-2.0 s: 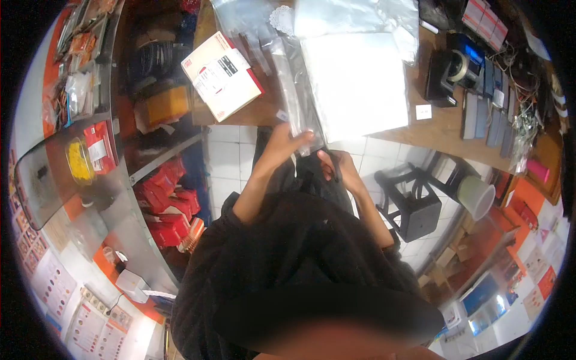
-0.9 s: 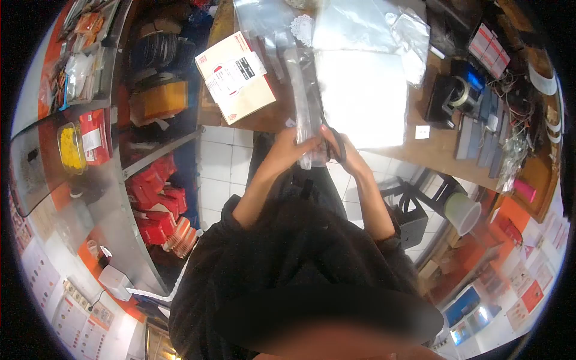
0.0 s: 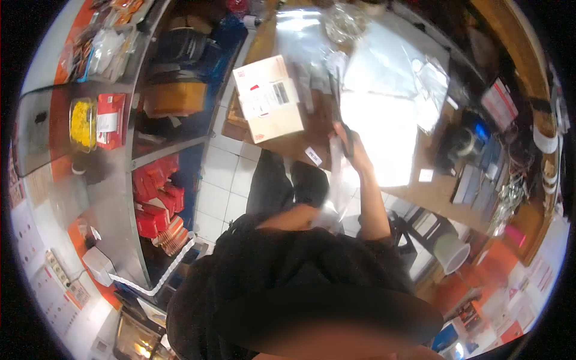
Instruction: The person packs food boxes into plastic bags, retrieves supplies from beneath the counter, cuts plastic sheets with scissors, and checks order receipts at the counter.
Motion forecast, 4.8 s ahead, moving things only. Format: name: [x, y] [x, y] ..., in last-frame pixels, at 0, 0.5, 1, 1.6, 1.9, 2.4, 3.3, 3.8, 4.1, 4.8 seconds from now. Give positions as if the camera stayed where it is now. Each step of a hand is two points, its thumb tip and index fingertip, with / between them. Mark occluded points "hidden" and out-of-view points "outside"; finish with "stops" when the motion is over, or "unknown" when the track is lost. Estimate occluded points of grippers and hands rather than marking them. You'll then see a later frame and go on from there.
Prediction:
black-handled scissors: [345, 133] [299, 71] [139, 16] [141, 8] [141, 8] hidden hidden hidden hidden hidden
stack of clear plastic bags: [383, 138] [383, 138] [383, 138] [383, 138] [378, 141] [390, 157] [428, 97] [395, 74] [401, 65] [399, 69]
clear plastic carrier bag: hidden hidden hidden hidden hidden hidden hidden [475, 94] [444, 81] [394, 137]
left hand: [326, 226]/[323, 218] [223, 33]/[221, 40] [206, 56]/[214, 56] [162, 50]/[171, 60] [360, 107]/[358, 87] [362, 150]/[356, 122] [463, 109]/[446, 89] [401, 61]/[384, 42] [412, 78]/[414, 68] [416, 109]/[423, 98]
right hand: [335, 124]/[333, 136] [288, 93]/[280, 67] [133, 18]/[137, 9] [267, 61]/[276, 58] [369, 170]/[375, 184] [409, 189]/[411, 178] [443, 95]/[452, 98] [487, 89]/[490, 91] [442, 86]/[439, 84] [448, 123]/[433, 112]

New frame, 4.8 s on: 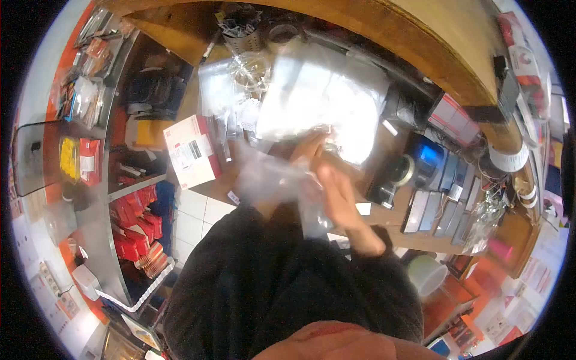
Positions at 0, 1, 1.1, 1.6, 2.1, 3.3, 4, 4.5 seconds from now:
clear plastic carrier bag: [284, 184] [296, 226] [291, 218] [262, 210] [249, 221] [251, 222] [286, 236] [354, 290]
left hand: [327, 147]/[335, 134] [231, 209]/[242, 206] [231, 210]/[242, 205] [241, 230]/[237, 214] [243, 229]/[252, 225] [238, 229]/[245, 227] [261, 249]/[271, 245] [368, 298]/[381, 296]
right hand: [324, 169]/[316, 157] [368, 217]/[357, 207] [353, 210]/[363, 208] [253, 226]/[267, 207] [236, 240]/[242, 237] [249, 235]/[253, 230] [280, 251]/[307, 232] [365, 287]/[358, 259]

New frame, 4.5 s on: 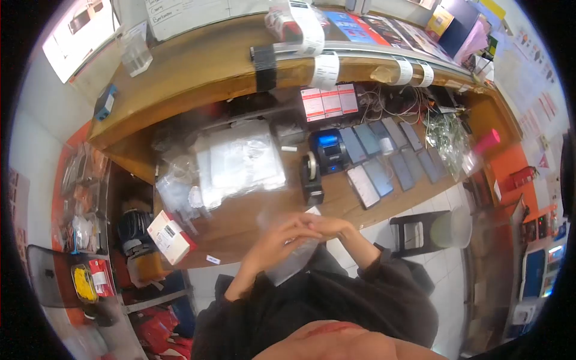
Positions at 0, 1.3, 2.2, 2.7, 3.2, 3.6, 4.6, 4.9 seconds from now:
clear plastic carrier bag: [290, 243] [367, 186] [343, 182] [352, 169] [350, 164] [347, 164] [304, 181] [268, 207]
long white paper receipt: [325, 70] [325, 70] [388, 21] [416, 16] [409, 11] [411, 9] hidden hidden
left hand: [302, 240]/[311, 231] [340, 161]/[353, 166] [339, 196]/[340, 195] [354, 165]/[351, 164] [358, 168]/[358, 167] [351, 168]/[350, 166] [295, 186]/[291, 186] [252, 217]/[255, 211]
right hand: [299, 236]/[284, 224] [347, 163]/[348, 166] [401, 3]/outside [418, 14]/[432, 5] [414, 9]/[427, 3] [413, 7]/[427, 1] [322, 158]/[324, 150] [305, 168]/[310, 156]

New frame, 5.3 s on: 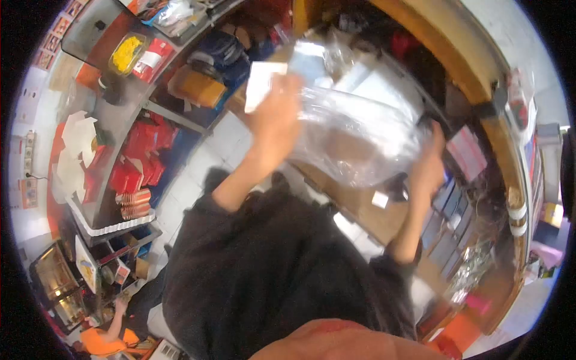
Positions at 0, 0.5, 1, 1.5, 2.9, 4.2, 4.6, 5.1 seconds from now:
red and cream food box: [264, 83] [264, 83] [264, 83] [281, 122] [290, 138] [354, 166] stops
clear plastic carrier bag: [356, 135] [312, 199] [214, 151] [171, 149] [308, 153] [352, 163] stops
thin clear plastic piece: hidden hidden hidden hidden hidden [401, 109] [408, 118] [406, 122]
left hand: [304, 122]/[312, 109] [257, 161]/[265, 160] [165, 162]/[165, 147] [173, 148]/[164, 135] [270, 120]/[274, 123] [399, 96]/[400, 94] [420, 103]/[417, 99] [416, 106]/[411, 103]
right hand: [401, 159]/[409, 144] [344, 219]/[347, 215] [270, 106]/[287, 94] [276, 143]/[282, 105] [284, 153]/[316, 121] [409, 97]/[411, 99] [418, 108]/[418, 108] [416, 111]/[415, 109]

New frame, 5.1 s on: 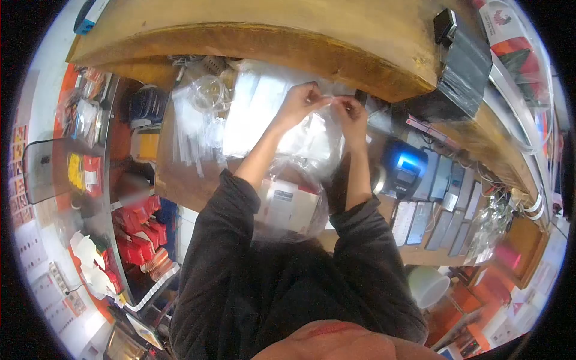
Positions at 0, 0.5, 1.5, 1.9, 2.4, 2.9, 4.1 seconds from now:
clear plastic carrier bag: [290, 198] [290, 198] [290, 198] [281, 193] [242, 213] [214, 201] [239, 237]
thin clear plastic piece: [322, 130] [319, 130] [420, 148] hidden hidden hidden hidden
left hand: [328, 102]/[318, 101] [322, 100]/[317, 101] [285, 104]/[260, 82] [215, 209]/[214, 198] [194, 233]/[197, 216] [192, 69]/[179, 42] [170, 232]/[171, 220]
right hand: [335, 104]/[334, 100] [330, 108]/[331, 104] [418, 170]/[418, 158] [230, 218]/[228, 210] [164, 71]/[163, 68] [178, 57]/[176, 49] [339, 256]/[349, 254]

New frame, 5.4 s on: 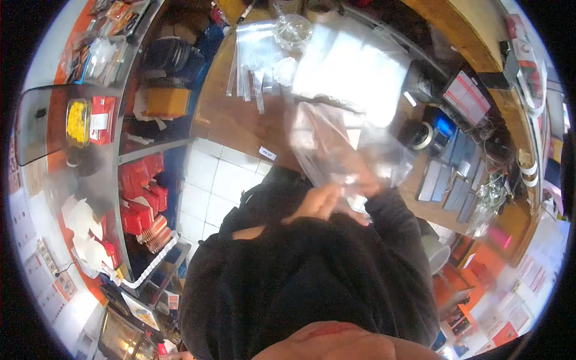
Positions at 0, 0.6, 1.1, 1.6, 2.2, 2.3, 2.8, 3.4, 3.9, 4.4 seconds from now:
red and cream food box: [324, 133] [325, 141] [345, 146] [345, 146] [345, 146] [345, 146] [352, 158] [363, 140] [335, 122] [326, 120]
clear plastic carrier bag: [342, 157] [346, 168] [357, 146] [363, 152] [377, 169] [382, 179] [375, 170] [348, 154] [337, 161] [351, 148]
left hand: [339, 195]/[349, 184] [297, 126]/[297, 118] [323, 143]/[324, 120] [316, 134]/[312, 113] [375, 207]/[381, 182] [365, 189]/[367, 159] [367, 179]/[374, 173] [358, 152]/[364, 145] [350, 148]/[354, 141] [351, 141]/[358, 132]
right hand: [335, 180]/[327, 155] [324, 162]/[320, 121] [429, 160]/[445, 148] [406, 181]/[403, 175] [369, 176]/[385, 158] [397, 176]/[408, 159] [391, 165]/[397, 139] [424, 88]/[422, 84] [416, 79]/[417, 77] [424, 74]/[425, 74]

